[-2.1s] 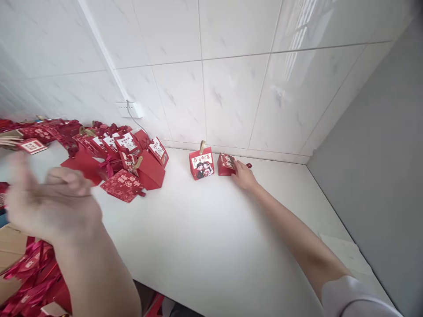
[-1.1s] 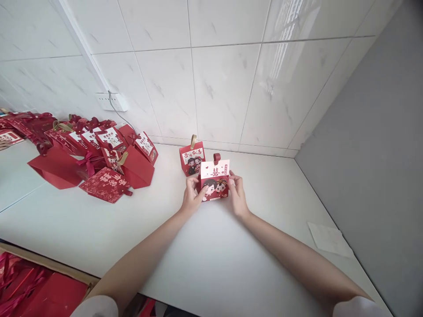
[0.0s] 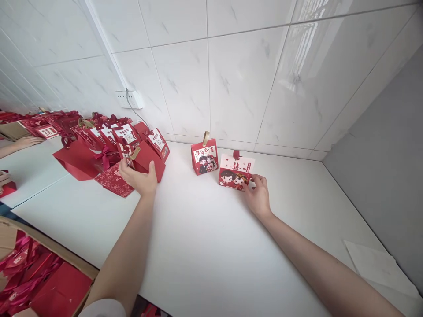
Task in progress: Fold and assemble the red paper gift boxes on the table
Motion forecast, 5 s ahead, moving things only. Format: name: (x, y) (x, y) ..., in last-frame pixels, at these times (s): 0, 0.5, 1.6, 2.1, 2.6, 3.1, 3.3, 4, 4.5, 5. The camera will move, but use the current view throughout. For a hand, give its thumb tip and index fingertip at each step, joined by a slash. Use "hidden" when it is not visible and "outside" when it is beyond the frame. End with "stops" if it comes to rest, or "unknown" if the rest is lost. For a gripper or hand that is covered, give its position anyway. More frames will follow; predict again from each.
red and white cartoon gift box with dark red loop: (236, 173) (249, 160) stops
plain red gift box with gold strap: (148, 162) (180, 177) (213, 208) (217, 181) (219, 177) (223, 178) (222, 177) (226, 182) stops
left hand: (155, 164)/(134, 160) (160, 164)/(166, 169) (209, 180)/(207, 180) (204, 178)/(210, 177) (206, 178)/(212, 176) (217, 194)/(215, 176) (213, 188)/(213, 178) (217, 190)/(214, 175) stops
right hand: (242, 183)/(246, 178) (242, 181)/(244, 185) (220, 215)/(213, 194) (231, 193)/(230, 176) (228, 196)/(234, 173) (234, 191)/(231, 193) (238, 193)/(242, 173) (232, 198)/(249, 172) (232, 197)/(247, 172) (232, 197)/(245, 173)

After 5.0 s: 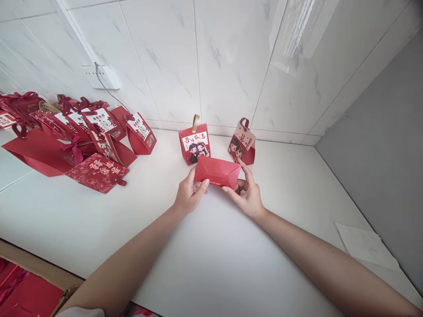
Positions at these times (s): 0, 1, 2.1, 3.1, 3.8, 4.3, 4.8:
plain red gift box with gold strap: (217, 173) (213, 177) (210, 170) (208, 168) (218, 173) (211, 169) (214, 171)
left hand: (208, 181)/(205, 167) (210, 193)/(202, 163) (201, 174)/(208, 164) (197, 172)/(204, 161) (217, 195)/(213, 164) (194, 169)/(194, 158) unknown
right hand: (224, 188)/(239, 161) (226, 192)/(228, 170) (221, 194)/(222, 168) (219, 193)/(226, 165) (221, 189)/(215, 172) (225, 179)/(228, 178) (229, 176)/(232, 185)

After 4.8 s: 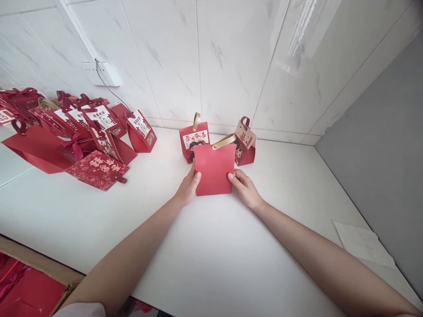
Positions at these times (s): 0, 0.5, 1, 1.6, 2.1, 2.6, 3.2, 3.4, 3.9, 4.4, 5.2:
right hand: (229, 174)/(232, 183) (226, 179)/(223, 189) (225, 179)/(225, 190) (225, 179)/(225, 190) (226, 179)/(221, 188) (226, 179)/(221, 188) (226, 179)/(223, 189) (225, 179)/(223, 189) (225, 179)/(224, 190) (226, 179)/(224, 189) (232, 171)/(220, 177)

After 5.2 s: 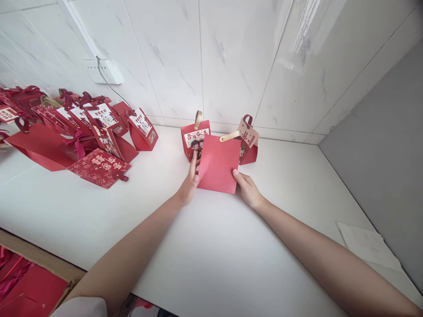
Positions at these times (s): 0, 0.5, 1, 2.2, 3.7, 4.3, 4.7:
left hand: (201, 177)/(201, 155) (202, 170)/(202, 157) (217, 182)/(190, 151) (215, 183)/(203, 161) (212, 183)/(211, 164) (212, 183)/(211, 163) (216, 187)/(212, 165)
right hand: (234, 170)/(222, 176) (229, 180)/(227, 163) stops

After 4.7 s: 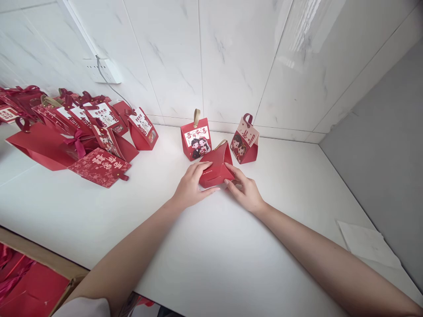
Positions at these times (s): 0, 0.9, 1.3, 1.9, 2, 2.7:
left hand: (216, 186)/(212, 164) (203, 172)/(202, 175) (208, 186)/(200, 179) (212, 185)/(204, 152) (210, 184)/(205, 153) (210, 182)/(207, 156)
right hand: (227, 182)/(225, 164) (225, 195)/(218, 190) (230, 188)/(223, 187) (244, 172)/(241, 167) (253, 165)/(254, 153) (244, 173)/(245, 160)

